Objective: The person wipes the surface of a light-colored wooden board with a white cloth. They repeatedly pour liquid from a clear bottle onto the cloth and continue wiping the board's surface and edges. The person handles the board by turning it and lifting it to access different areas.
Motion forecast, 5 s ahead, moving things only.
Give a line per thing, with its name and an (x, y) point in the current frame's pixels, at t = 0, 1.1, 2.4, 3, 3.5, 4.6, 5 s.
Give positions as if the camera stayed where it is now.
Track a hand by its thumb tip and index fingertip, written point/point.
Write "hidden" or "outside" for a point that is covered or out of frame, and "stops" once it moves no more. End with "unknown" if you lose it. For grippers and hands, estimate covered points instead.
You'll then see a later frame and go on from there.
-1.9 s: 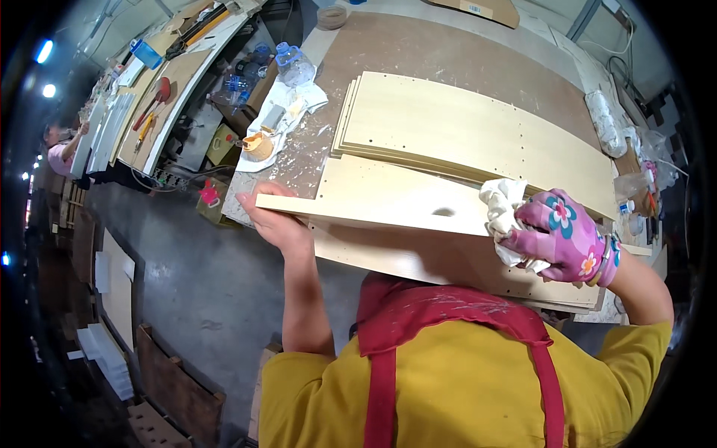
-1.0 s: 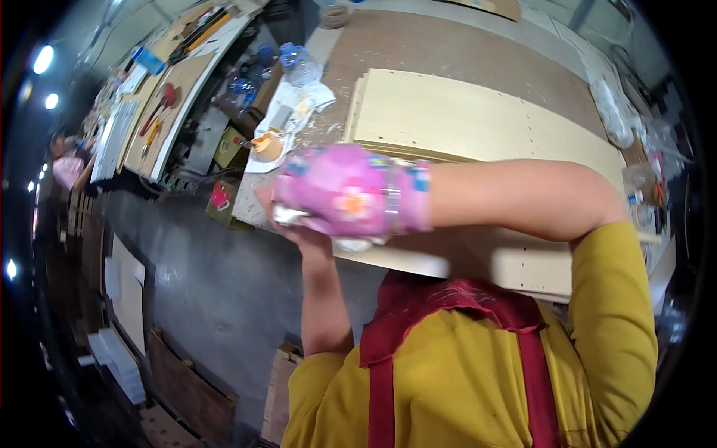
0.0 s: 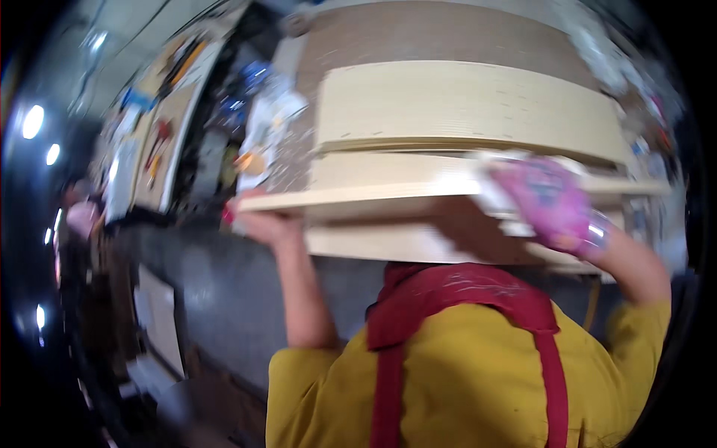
white cloth: (491, 188) (605, 173) (395, 129) (432, 154) (623, 176) (540, 186) (616, 173)
light wooden board: (431, 202) (487, 196) (504, 165) (504, 185) (478, 205) (484, 208) (512, 190)
left hand: (232, 199)/(257, 197) (301, 192)/(290, 176) (359, 174)/(318, 162) (355, 162)/(321, 151) (352, 205)/(309, 190) (336, 222)/(304, 213) (438, 210)/(423, 172)
right hand: (502, 217)/(486, 175) (615, 205)/(609, 191) (404, 177)/(386, 158) (447, 161)/(432, 140) (625, 217)/(620, 190) (554, 233)/(542, 212) (608, 216)/(612, 184)

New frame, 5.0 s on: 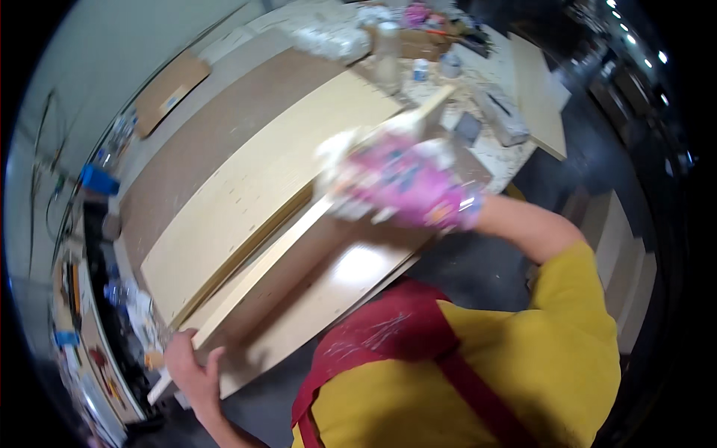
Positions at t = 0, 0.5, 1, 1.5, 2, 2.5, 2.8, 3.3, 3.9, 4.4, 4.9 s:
white cloth: (338, 168) (468, 109) (459, 165) (476, 148) (412, 110) (420, 131) (417, 119) (487, 142) (504, 140) (474, 99) (232, 228)
light wooden board: (308, 246) (311, 211) (333, 255) (314, 282) (300, 317) stops
light wooden board: (252, 196) (252, 196) (252, 196) (252, 196) (252, 196) (259, 206) (256, 205) (282, 275) (316, 282) (306, 237) (287, 236)
left hand: (221, 346)/(193, 333) (230, 249)/(212, 256) (271, 233)/(261, 244) (307, 269)/(291, 246) (161, 310)/(161, 311) (165, 307)/(168, 314) (159, 319)/(167, 322) (152, 403)/(155, 400) (171, 411)/(173, 399) (135, 385)/(142, 368) (125, 364)/(137, 354)
right hand: (373, 207)/(335, 189) (475, 108)/(464, 82) (462, 165)/(458, 141) (482, 136)/(476, 118) (413, 85)/(410, 72) (391, 100)/(399, 86) (398, 93)/(405, 83) (474, 117)/(469, 107) (490, 106)/(486, 102) (466, 64)/(459, 50) (212, 293)/(168, 280)

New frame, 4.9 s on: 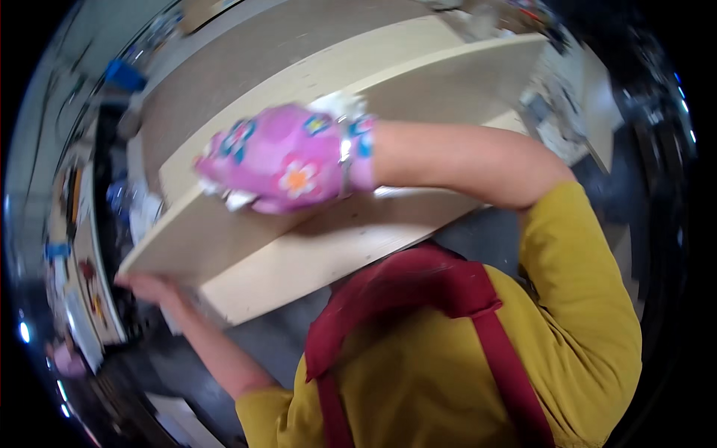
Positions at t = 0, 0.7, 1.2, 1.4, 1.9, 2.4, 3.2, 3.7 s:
white cloth: (330, 110) (123, 296) (163, 314) (160, 285) (148, 286) (184, 307) (187, 313) (215, 287)
light wooden board: (336, 157) (309, 135) (298, 169) (292, 216) (309, 185) (294, 209) (503, 89) (302, 195)
left hand: (117, 278)/(133, 266) (136, 287)/(135, 264) (141, 295)/(149, 260) (145, 299)/(155, 273) (151, 290)/(158, 265) (156, 298)/(153, 269) (163, 286)/(162, 262) (150, 294)/(158, 269)
right hand: (273, 189)/(215, 162) (139, 306)/(146, 287) (168, 296)/(144, 284) (187, 286)/(154, 284) (176, 293)/(142, 289) (155, 305)/(134, 301) (139, 306)/(138, 292) (192, 285)/(171, 283)

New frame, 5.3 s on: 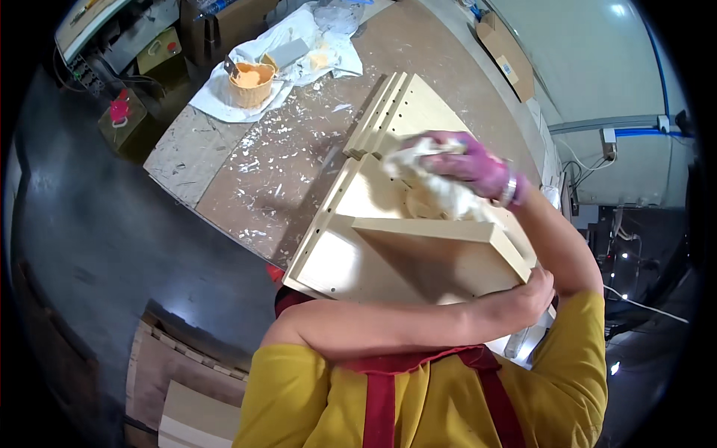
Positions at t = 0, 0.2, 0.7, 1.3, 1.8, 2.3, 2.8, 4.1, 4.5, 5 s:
white cloth: (428, 179) (341, 213) (344, 233) (400, 133) (328, 196) (329, 175) (347, 162) (323, 207) (367, 132) (381, 150)
light wooden board: (459, 255) (458, 262) (460, 257) (441, 224) (449, 255) (445, 245) (441, 246) (450, 261) stops
left hand: (527, 290)/(527, 279) (528, 293)/(527, 279) (525, 294)/(524, 282) (523, 284)/(521, 277) (524, 304)/(527, 279) (519, 298)/(525, 275) (524, 303)/(530, 277) (514, 301)/(517, 287) stops
right hand: (439, 167)/(413, 149) (349, 222)/(332, 212) (355, 238)/(343, 224) (399, 122)/(380, 114) (322, 205)/(321, 190) (338, 182)/(325, 173) (331, 172)/(320, 163) (337, 208)/(325, 200) (348, 138)/(321, 123) (359, 168)/(351, 165)

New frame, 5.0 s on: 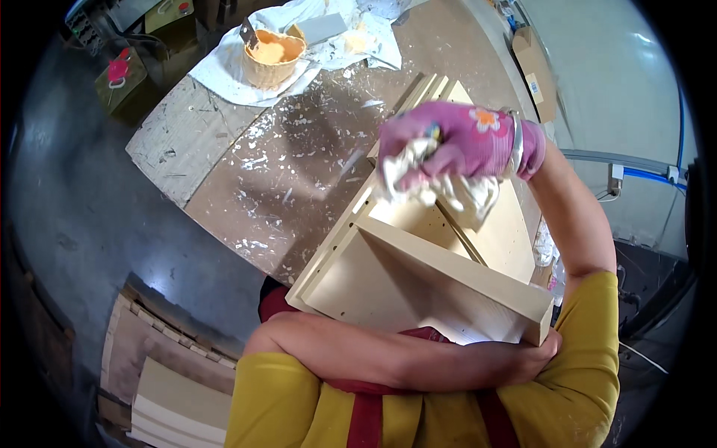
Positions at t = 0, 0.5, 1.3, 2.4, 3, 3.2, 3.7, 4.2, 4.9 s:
white cloth: (431, 179) (400, 224) (610, 298) (535, 336) (537, 338) (543, 348) (544, 353) (496, 345) (535, 350)
light wooden board: (465, 293) (465, 296) (487, 307) (490, 310) (512, 323) (504, 321) (506, 325) (501, 312) (517, 340)
left hand: (517, 349)/(523, 337) (519, 343)/(525, 334) (492, 320)/(530, 293) (490, 284)/(514, 252) (513, 327)/(529, 319) (514, 320)/(529, 314) (517, 331)/(529, 319) (510, 318)/(528, 311) (523, 344)/(532, 333)
right hand: (403, 197)/(390, 187) (388, 205)/(356, 189) (641, 286)/(642, 260) (526, 344)/(542, 332) (533, 340)/(537, 335) (540, 352)/(540, 347) (536, 358)/(539, 353) (514, 348)/(510, 337) (529, 354)/(535, 351)

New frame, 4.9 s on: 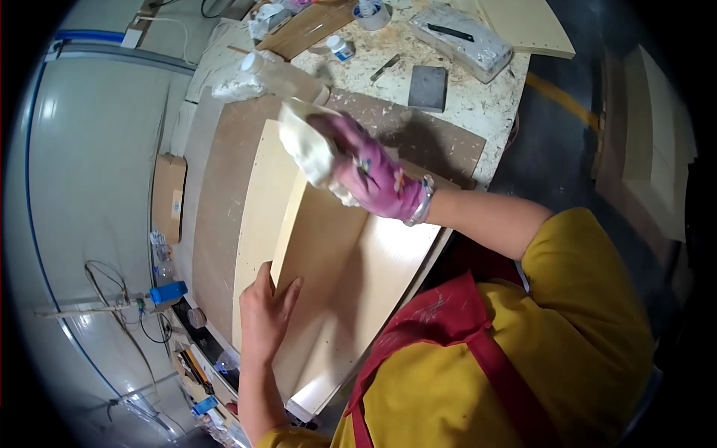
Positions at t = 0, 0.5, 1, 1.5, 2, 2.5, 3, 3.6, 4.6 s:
white cloth: (314, 151) (410, 139) (401, 126) (369, 169) (365, 172) (421, 151) (407, 75) (230, 76) (261, 59)
light wooden board: (314, 252) (322, 257) (303, 274) (304, 273) (308, 268) (331, 269) (340, 270) (331, 269) (331, 269)
left hand: (296, 296)/(275, 281) (302, 297)/(286, 293) (290, 304)/(267, 290) (294, 294)/(273, 296) (296, 291)/(276, 287) (294, 359)/(275, 354) (285, 394)/(266, 384) (212, 316)/(198, 288) (190, 120)/(200, 109)
right hand: (332, 159)/(322, 129) (410, 109)/(408, 110) (406, 122)/(388, 118) (390, 180)/(368, 159) (390, 182)/(366, 160) (390, 129)/(375, 119) (383, 26)/(369, 28) (194, 71)/(204, 69) (228, 17)/(219, 37)

